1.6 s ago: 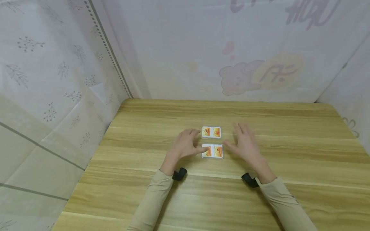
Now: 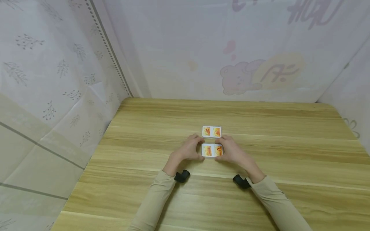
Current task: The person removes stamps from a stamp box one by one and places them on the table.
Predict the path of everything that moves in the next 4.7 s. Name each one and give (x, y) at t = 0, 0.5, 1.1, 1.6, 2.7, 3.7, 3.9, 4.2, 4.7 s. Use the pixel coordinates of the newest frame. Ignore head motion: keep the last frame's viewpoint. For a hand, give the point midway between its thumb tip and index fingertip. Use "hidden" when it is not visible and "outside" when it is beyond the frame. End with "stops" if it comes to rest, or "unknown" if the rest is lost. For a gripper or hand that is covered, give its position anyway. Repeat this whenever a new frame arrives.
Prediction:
clear plastic box lid: (213, 150) (213, 150) (213, 150) (216, 150) (228, 150) (239, 150) (241, 150) (244, 150) (249, 150)
right hand: (211, 153) (211, 153) (211, 151) (215, 150) (229, 148) (239, 150) (242, 150) (244, 151) (249, 151)

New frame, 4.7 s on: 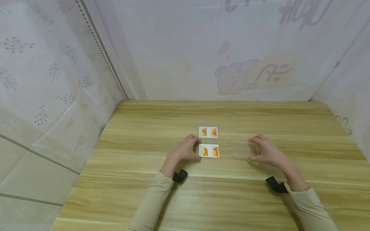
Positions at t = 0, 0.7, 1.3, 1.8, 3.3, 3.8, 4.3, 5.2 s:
clear plastic box lid: (245, 150) (253, 150) (260, 151) (263, 152) stops
right hand: (245, 150) (253, 152) (259, 153) (264, 154) (266, 156) (266, 155) (263, 152) (247, 149)

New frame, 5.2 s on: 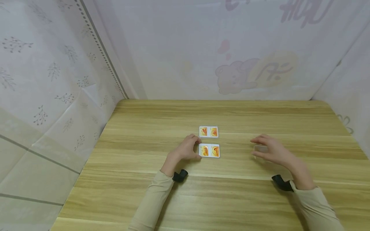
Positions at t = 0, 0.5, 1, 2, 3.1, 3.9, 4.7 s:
right hand: (248, 149) (242, 147) (235, 146) (222, 145) (212, 149) stops

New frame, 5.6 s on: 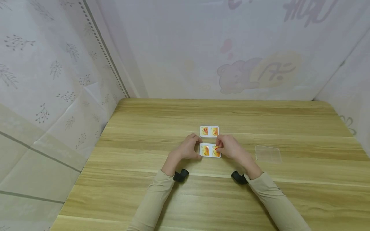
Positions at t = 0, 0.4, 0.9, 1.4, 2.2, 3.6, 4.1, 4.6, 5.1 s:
yellow and red stamp: (217, 151) (216, 151) (216, 151) (216, 151) (218, 150) (224, 150) (227, 149) (230, 149) (234, 149)
right hand: (213, 149) (213, 150) (214, 150) (214, 148) (216, 146) (221, 146) (224, 145) (228, 145) (232, 145)

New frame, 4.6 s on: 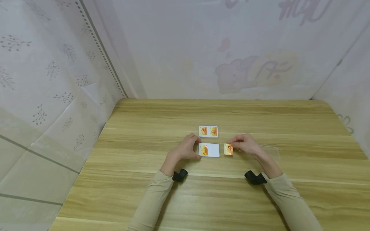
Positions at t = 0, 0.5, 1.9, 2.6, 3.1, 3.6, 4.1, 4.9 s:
yellow and red stamp: (228, 149) (233, 149) (241, 149) (244, 150) stops
right hand: (226, 145) (231, 144) (239, 144) (242, 146) (242, 147) (244, 146) (244, 147) (243, 142)

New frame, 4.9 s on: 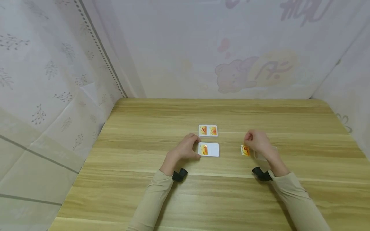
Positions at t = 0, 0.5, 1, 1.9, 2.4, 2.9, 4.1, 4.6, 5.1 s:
right hand: (243, 142) (237, 141) (230, 140) (218, 141) (212, 141) (206, 142) (201, 147) stops

